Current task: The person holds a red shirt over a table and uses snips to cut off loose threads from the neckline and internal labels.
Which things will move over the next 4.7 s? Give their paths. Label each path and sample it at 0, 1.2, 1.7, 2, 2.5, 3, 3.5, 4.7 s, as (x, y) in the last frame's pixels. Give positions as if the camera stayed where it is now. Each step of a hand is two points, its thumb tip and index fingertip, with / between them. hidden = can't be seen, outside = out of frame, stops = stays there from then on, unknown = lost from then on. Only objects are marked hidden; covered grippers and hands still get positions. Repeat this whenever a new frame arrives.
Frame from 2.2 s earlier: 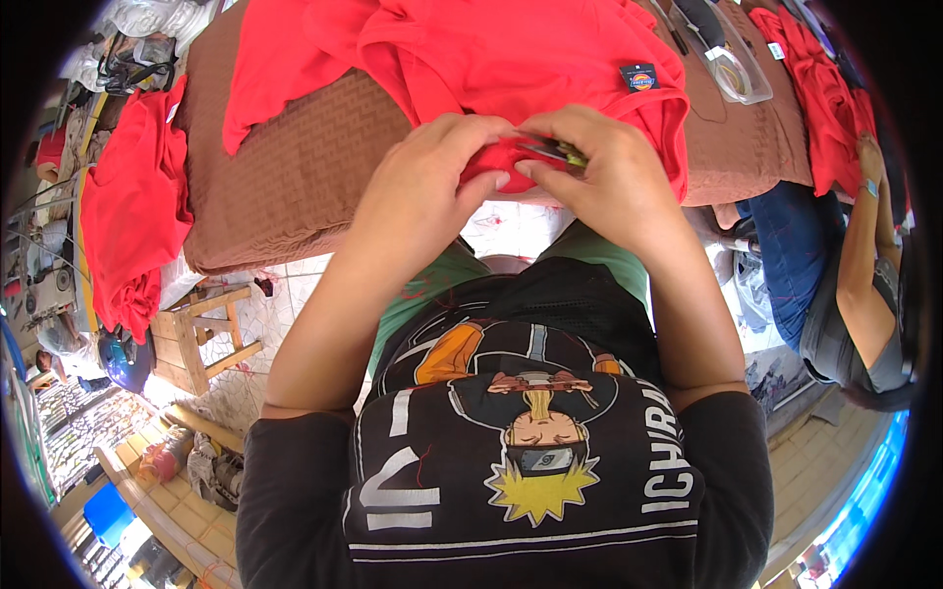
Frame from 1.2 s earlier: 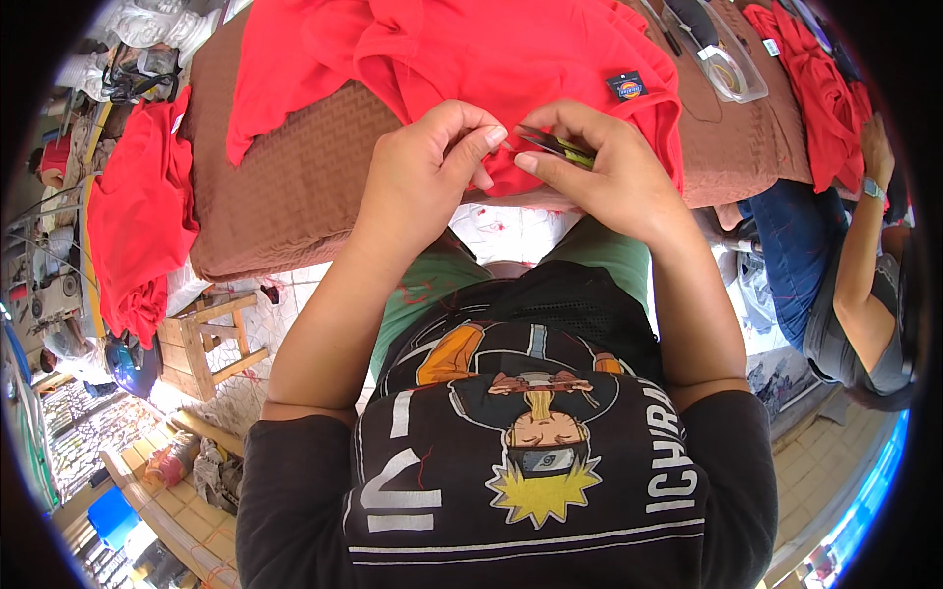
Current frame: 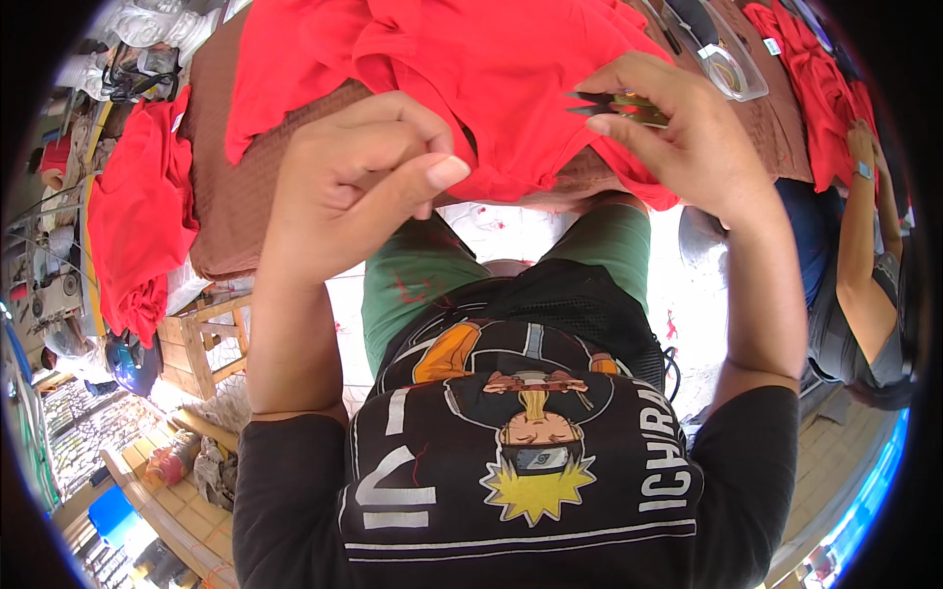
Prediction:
red shirt with blue label: (474, 66) (468, 45) (474, 41) (476, 42) (470, 37) (468, 34) (468, 15) (457, 24)
yellow thread snips: (622, 105) (598, 94) (637, 70) (618, 108) (575, 148) (579, 136) (582, 133) hidden
left hand: (449, 177)/(431, 197) (484, 123)/(473, 89) (533, 143)/(530, 122) (520, 129)/(509, 136) (517, 124)/(509, 98) (493, 117)/(493, 96) (495, 67)/(495, 45) (543, 118)/(540, 128)
right hand: (598, 123)/(596, 91) (552, 98)/(551, 98) (581, 65)/(561, 53) (570, 110)/(556, 94) (524, 161)/(523, 125) (522, 138)/(531, 127) (524, 133)/(531, 123) (752, 79)/(733, 51)

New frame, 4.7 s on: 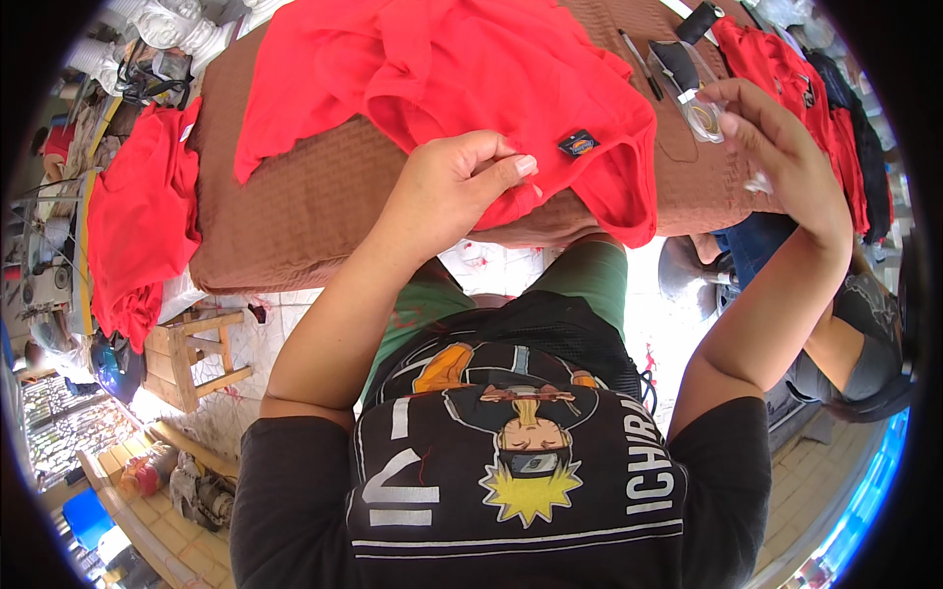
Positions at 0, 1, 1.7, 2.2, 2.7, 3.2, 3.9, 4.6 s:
yellow thread snips: hidden (591, 188) (582, 194) (592, 191) (580, 193) (577, 196) (559, 193) (622, 145)
left hand: (527, 166)/(524, 174) (528, 175)/(516, 177) (532, 180)/(521, 178) (529, 168)/(515, 165) (520, 164)/(514, 170) (528, 173)/(518, 168) (513, 169)/(504, 165) (386, 255)/(391, 189)
right hand: (714, 124)/(699, 98) (572, 205)/(569, 180) (563, 209)/(562, 186) (569, 206)/(571, 182) (555, 199)/(555, 184) (559, 207)/(559, 185) (540, 206)/(545, 184) (594, 154)/(602, 125)

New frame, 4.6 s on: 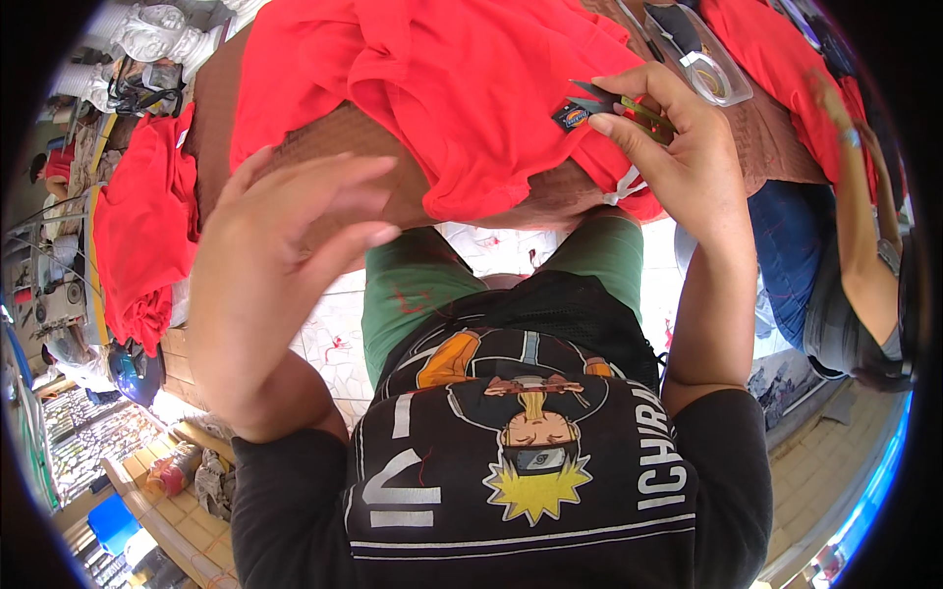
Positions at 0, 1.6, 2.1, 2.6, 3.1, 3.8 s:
yellow thread snips: (626, 107) hidden hidden hidden (662, 173) hidden

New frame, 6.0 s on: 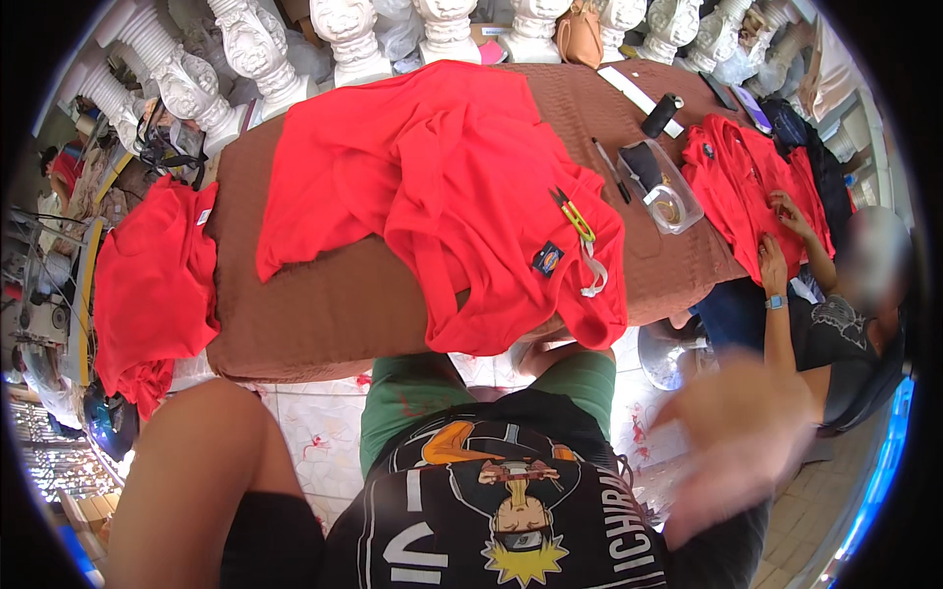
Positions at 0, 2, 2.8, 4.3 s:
yellow thread snips: (575, 218) (552, 297) (658, 241) (616, 311)
right hand: (669, 491)/(644, 468) (514, 289)/(520, 273) (654, 237)/(653, 216) (564, 319)/(575, 293)

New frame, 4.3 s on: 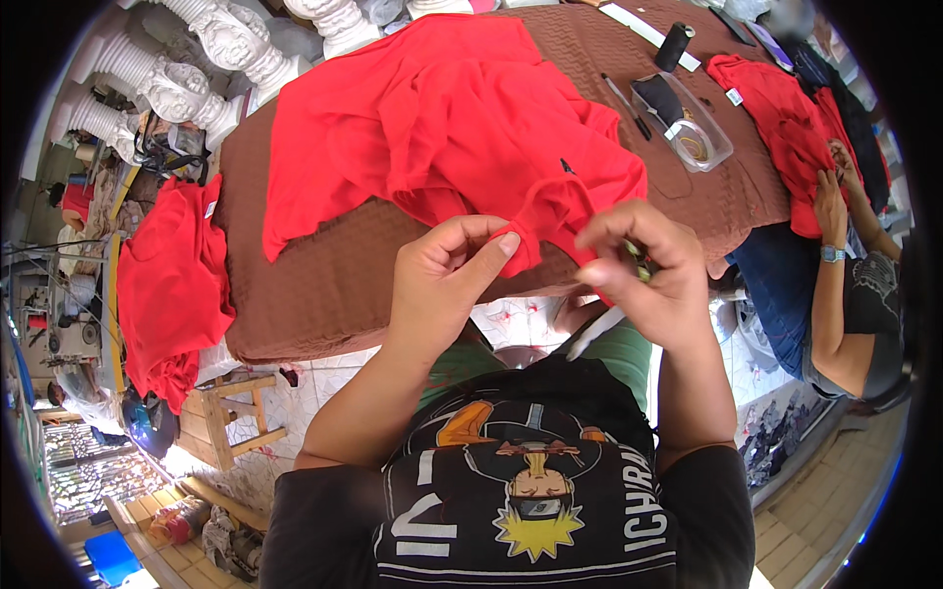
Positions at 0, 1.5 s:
yellow thread snips: (637, 258) (674, 223)
left hand: (508, 239)/(512, 229) (428, 172)/(416, 120)
right hand: (575, 270)/(586, 239) (629, 199)/(632, 177)

